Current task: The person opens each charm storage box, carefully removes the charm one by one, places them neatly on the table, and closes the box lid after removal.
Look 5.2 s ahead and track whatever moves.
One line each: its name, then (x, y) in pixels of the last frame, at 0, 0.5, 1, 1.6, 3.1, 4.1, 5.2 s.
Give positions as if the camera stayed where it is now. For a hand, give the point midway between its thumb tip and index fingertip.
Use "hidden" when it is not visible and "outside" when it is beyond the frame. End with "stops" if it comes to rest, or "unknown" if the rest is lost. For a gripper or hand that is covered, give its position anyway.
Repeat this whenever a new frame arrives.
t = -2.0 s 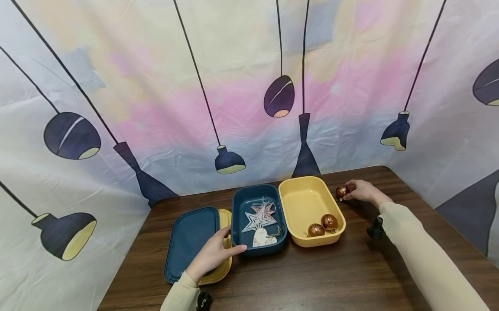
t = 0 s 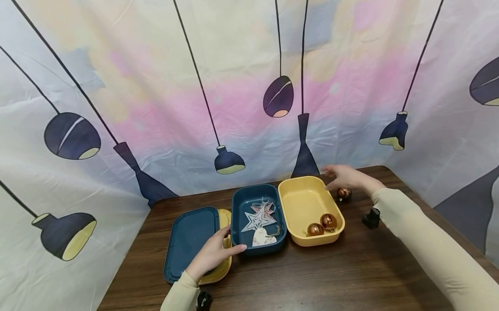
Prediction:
shiny copper ball ornament: (315, 230) (315, 230) (315, 230) (312, 228) (308, 192) (347, 190) (355, 202)
right hand: (316, 179) (304, 196) (304, 221) (309, 233) (301, 195) (340, 191) (347, 203)

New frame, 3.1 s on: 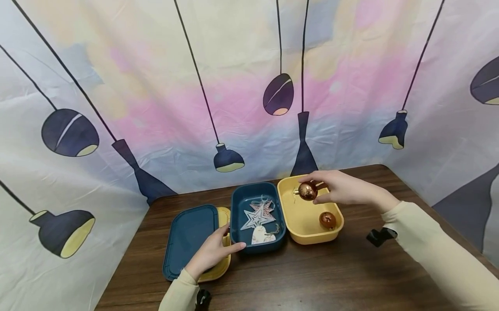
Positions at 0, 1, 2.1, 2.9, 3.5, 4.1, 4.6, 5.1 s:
shiny copper ball ornament: (307, 191) (347, 188) (354, 200) (356, 203) (355, 200) (356, 200) (353, 198) (353, 195)
right hand: (300, 193) (340, 189) (347, 201) (350, 203) (350, 201) (350, 200) (350, 198) (351, 194)

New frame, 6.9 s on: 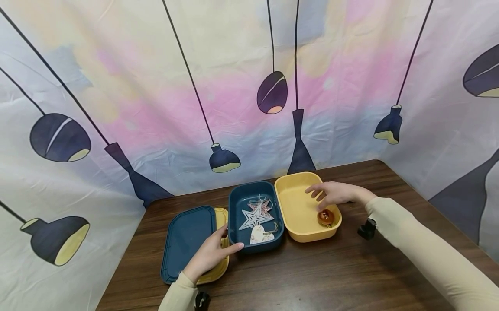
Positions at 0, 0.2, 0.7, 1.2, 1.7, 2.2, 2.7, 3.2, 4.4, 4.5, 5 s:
shiny copper ball ornament: (326, 218) (326, 218) (326, 218) (326, 218) (323, 222) (321, 223) (320, 222) (311, 208) (332, 180) (336, 181) (344, 188)
right hand: (305, 202) (305, 205) (309, 217) (307, 218) (303, 220) (307, 226) (314, 228) (303, 211) (324, 182) (328, 182) (335, 189)

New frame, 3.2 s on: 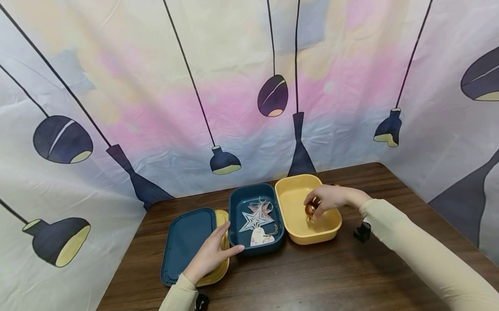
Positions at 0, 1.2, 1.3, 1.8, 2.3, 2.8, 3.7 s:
shiny copper ball ornament: (311, 210) (332, 183) (336, 183) (344, 190) (349, 201) stops
right hand: (303, 213) (324, 184) (328, 184) (335, 191) (341, 202) (344, 207) (342, 203)

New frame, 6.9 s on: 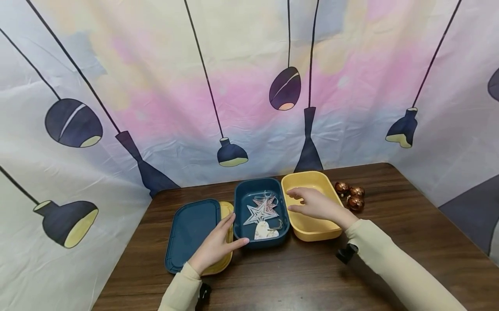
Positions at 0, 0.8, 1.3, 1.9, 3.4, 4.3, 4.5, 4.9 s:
white heart-shaped charm: (265, 232) (265, 232) (265, 232) (257, 233) (251, 229) (277, 183) (294, 172) (326, 160)
right hand: (281, 201) (262, 212) (262, 227) (260, 235) (246, 225) (275, 177) (293, 167) (326, 155)

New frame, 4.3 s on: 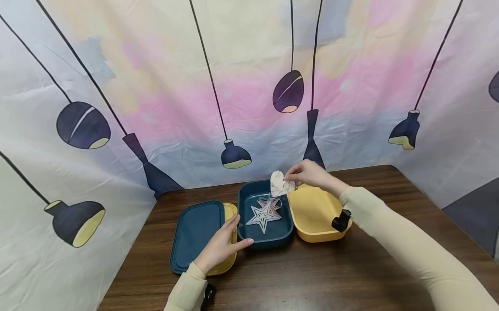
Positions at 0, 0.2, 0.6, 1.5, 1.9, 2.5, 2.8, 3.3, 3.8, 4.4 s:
white heart-shaped charm: (281, 184) (298, 173) (329, 161) (381, 164) (388, 175) (388, 191) (385, 195) stops
right hand: (279, 179) (297, 168) (329, 156) (384, 160) (392, 172) (392, 189) (390, 193) stops

